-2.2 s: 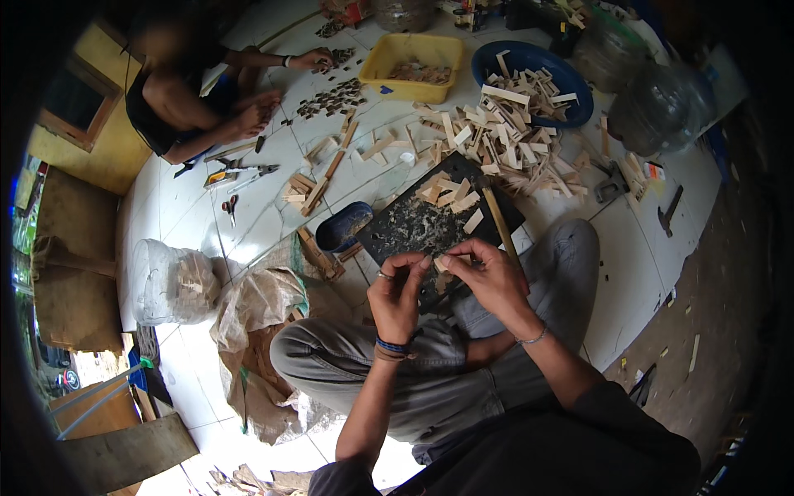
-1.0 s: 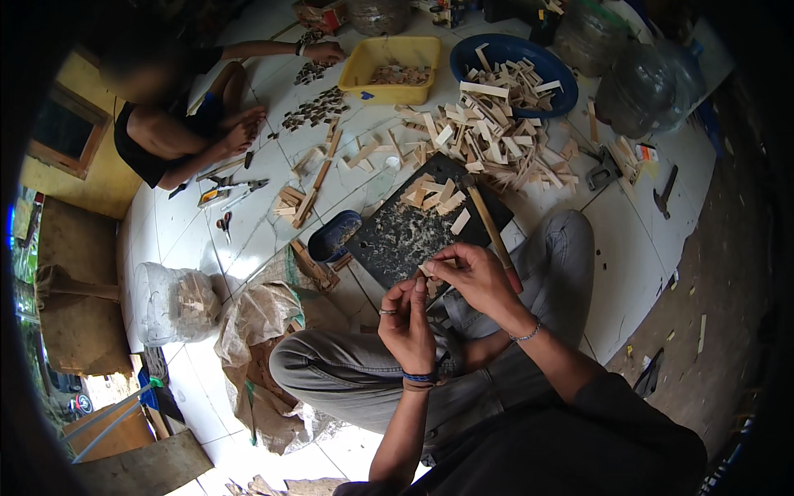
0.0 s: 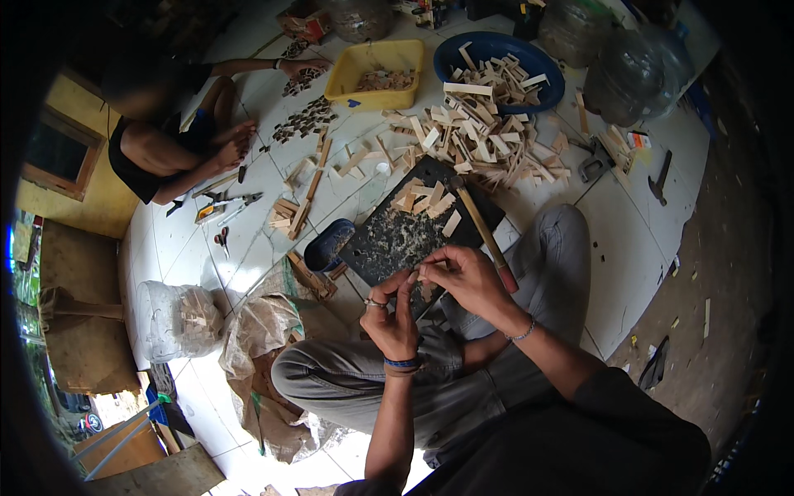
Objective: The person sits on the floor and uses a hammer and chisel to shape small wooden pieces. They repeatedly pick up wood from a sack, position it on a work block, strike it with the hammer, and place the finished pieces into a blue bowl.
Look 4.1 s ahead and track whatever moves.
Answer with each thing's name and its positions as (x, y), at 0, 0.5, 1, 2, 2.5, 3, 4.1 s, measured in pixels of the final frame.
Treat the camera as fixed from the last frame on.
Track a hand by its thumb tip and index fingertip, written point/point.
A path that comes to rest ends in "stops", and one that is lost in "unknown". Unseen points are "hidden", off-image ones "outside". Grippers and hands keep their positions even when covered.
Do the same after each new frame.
wooden-handled hammer: (480, 224) (480, 224) (480, 224) (486, 236) (480, 270) (478, 273) (444, 214)
small wooden slat assembly: (417, 274) (417, 270) (415, 268) (429, 272) (429, 275) (426, 280) (435, 271)
right hand: (423, 270)/(424, 268) (421, 263)/(423, 267) (420, 262)/(421, 264) (528, 276)/(523, 260) (528, 300)/(512, 269) (530, 298)/(504, 266) (449, 258)/(463, 264)

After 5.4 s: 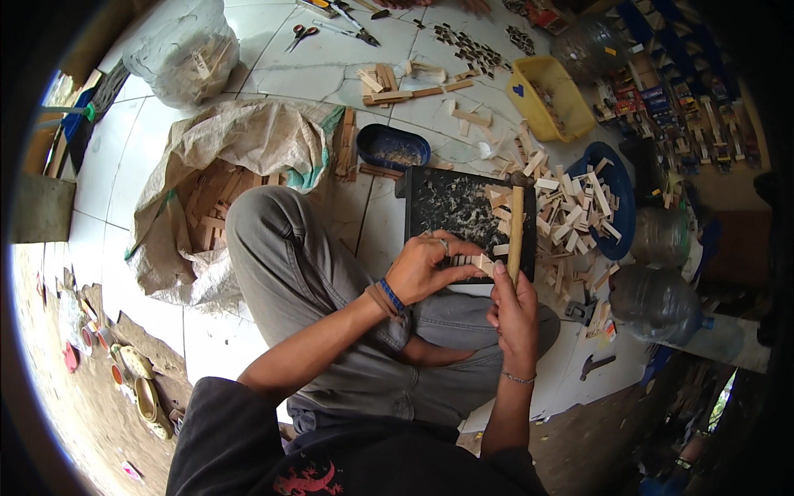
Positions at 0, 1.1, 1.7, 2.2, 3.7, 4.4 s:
wooden-handled hammer: (516, 231) (516, 229) (511, 236) (505, 305) (509, 303) (524, 307)
left hand: (474, 276)/(476, 253) (483, 280)/(487, 259) (473, 277)/(478, 265) (472, 278)/(476, 265) (476, 275)/(480, 238) (477, 271)/(476, 237)
right hand: (501, 261)/(492, 278) (500, 262)/(488, 271) (501, 270)/(498, 272) (510, 352)/(525, 317) (513, 350)/(527, 318) (523, 350)/(544, 319)

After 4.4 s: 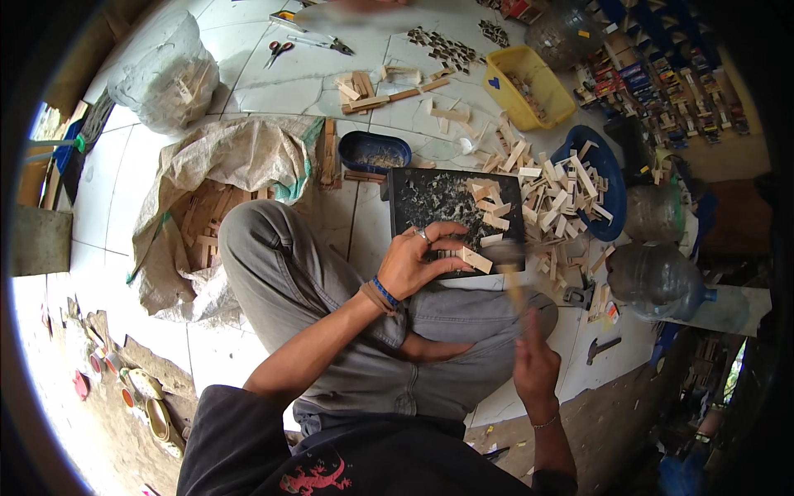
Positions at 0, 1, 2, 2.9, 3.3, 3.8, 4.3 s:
wooden-handled hammer: (516, 295) (533, 295) (505, 258) stops
small wooden slat assembly: (462, 257) (461, 257) (475, 272) (486, 235) (569, 176) stops
left hand: (465, 264)/(461, 231) (465, 267)/(459, 231) (463, 281)/(492, 260) (420, 291)/(446, 259) (326, 270)/(330, 225) (250, 278)/(247, 265) (220, 247)/(205, 238)
right hand: (519, 339)/(536, 306) (522, 345)/(544, 314) (492, 292)/(511, 273) (515, 254)/(515, 240) (572, 198)/(583, 196) (553, 279)/(554, 271) (553, 277)/(556, 273)

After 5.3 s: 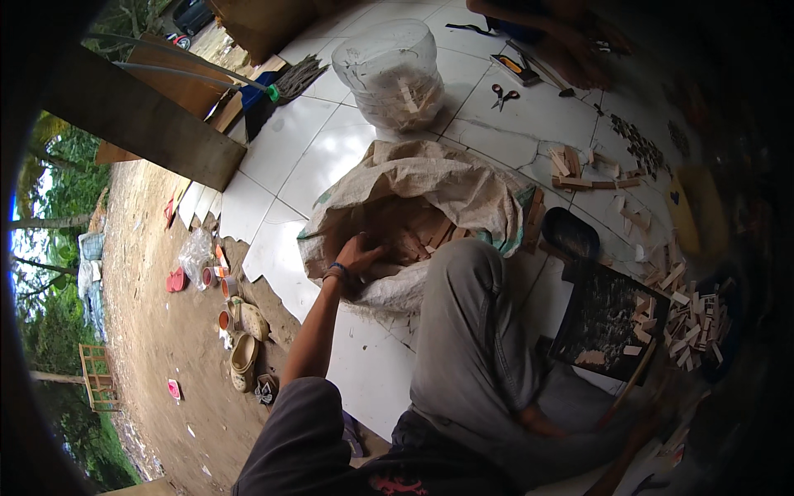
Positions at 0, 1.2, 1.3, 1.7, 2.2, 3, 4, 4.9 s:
left hand: (377, 243)/(371, 233) (329, 241)/(325, 228) (330, 239)/(327, 225) (338, 235)/(333, 220) (306, 225)/(303, 209) unknown

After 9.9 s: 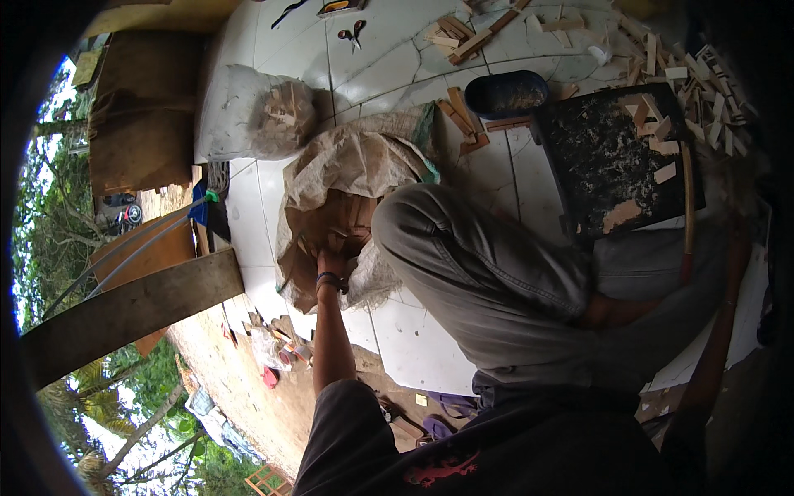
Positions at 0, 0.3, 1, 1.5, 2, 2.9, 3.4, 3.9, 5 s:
left hand: (347, 255)/(341, 240) (340, 243)/(333, 236) (343, 245)/(338, 235) (344, 232)/(339, 233) (344, 231)/(334, 225) (358, 223)/(347, 217) (362, 207)/(353, 207) (390, 209)/(373, 196) (375, 210)/(359, 196)
right hand: (733, 219)/(735, 209) (731, 215)/(732, 207) (730, 212)/(731, 204) (730, 210)/(731, 204) (730, 210)/(732, 205) (729, 214)/(730, 209) (727, 209)/(728, 207) (729, 204)/(730, 201) (728, 202)/(728, 198)

